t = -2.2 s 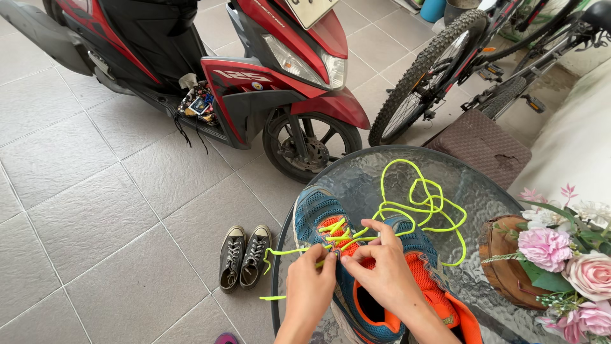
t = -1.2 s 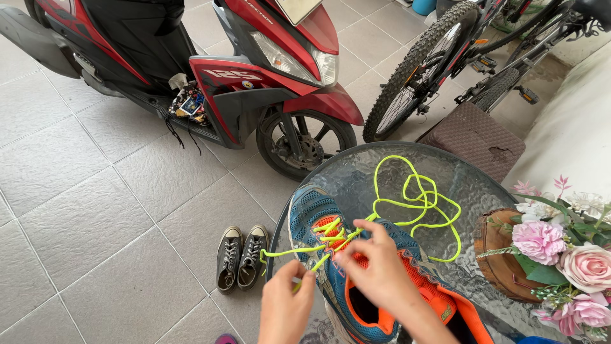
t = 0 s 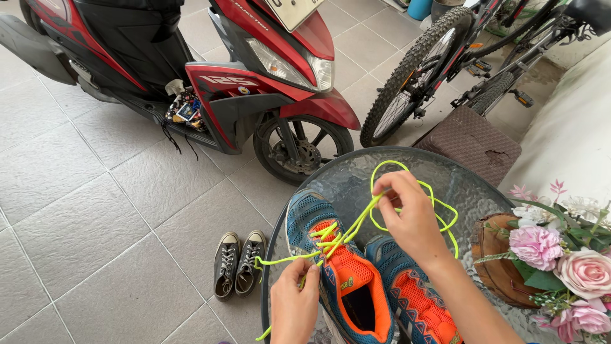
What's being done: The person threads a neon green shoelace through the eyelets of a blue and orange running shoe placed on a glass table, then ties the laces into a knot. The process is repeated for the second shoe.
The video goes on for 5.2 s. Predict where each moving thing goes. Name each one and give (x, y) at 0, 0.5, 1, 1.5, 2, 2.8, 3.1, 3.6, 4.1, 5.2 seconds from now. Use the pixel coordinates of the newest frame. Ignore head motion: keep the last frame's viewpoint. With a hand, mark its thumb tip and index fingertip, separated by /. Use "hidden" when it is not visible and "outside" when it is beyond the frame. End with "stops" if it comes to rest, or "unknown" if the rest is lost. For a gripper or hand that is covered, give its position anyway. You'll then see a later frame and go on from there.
left hand: (314, 266)/(311, 272) (311, 267)/(311, 276) (300, 277)/(306, 284) (321, 255)/(315, 267) (315, 256)/(309, 262) (320, 255)/(313, 257) (315, 261)/(309, 265) (309, 265)/(310, 267) (318, 257)/(313, 272) (304, 266)/(305, 272)
right hand: (378, 199)/(376, 193) (379, 237)/(401, 227) (330, 270)/(343, 274) (371, 229)/(380, 216) (367, 203)/(359, 196) (357, 245)/(362, 216) (365, 230)/(364, 227) (328, 265)/(345, 264) (330, 266)/(348, 267) (332, 259)/(339, 261)

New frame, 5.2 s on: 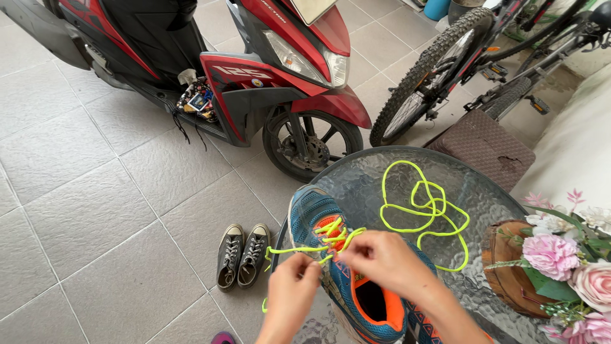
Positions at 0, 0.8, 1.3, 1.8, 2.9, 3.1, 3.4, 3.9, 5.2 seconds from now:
left hand: (314, 261)/(314, 267) (327, 258)/(323, 254) (328, 258)/(325, 258) (322, 254)/(331, 264) (317, 265)/(320, 270) (318, 263)/(320, 271) (320, 263)/(321, 273) (320, 263)/(320, 270) (328, 260)/(326, 264)
right hand: (344, 256)/(350, 258) (337, 259)/(335, 253) (337, 257)/(341, 261) (337, 249)/(344, 253) (359, 247)/(358, 230) (368, 237)/(355, 231) (355, 238)/(352, 234) (355, 237)/(354, 238) (339, 260)/(339, 261)

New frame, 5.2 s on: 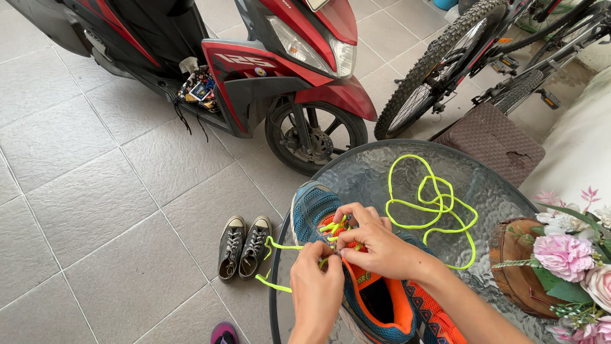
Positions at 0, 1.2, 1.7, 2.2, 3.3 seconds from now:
left hand: (332, 255)/(330, 259) (318, 263)/(324, 267) (315, 263)/(323, 266) (322, 265)/(323, 274) (335, 278)/(308, 259)
right hand: (343, 255)/(343, 256) (367, 246)/(368, 229) (355, 259)/(358, 234) (348, 267)/(358, 263) (374, 255)/(381, 249)

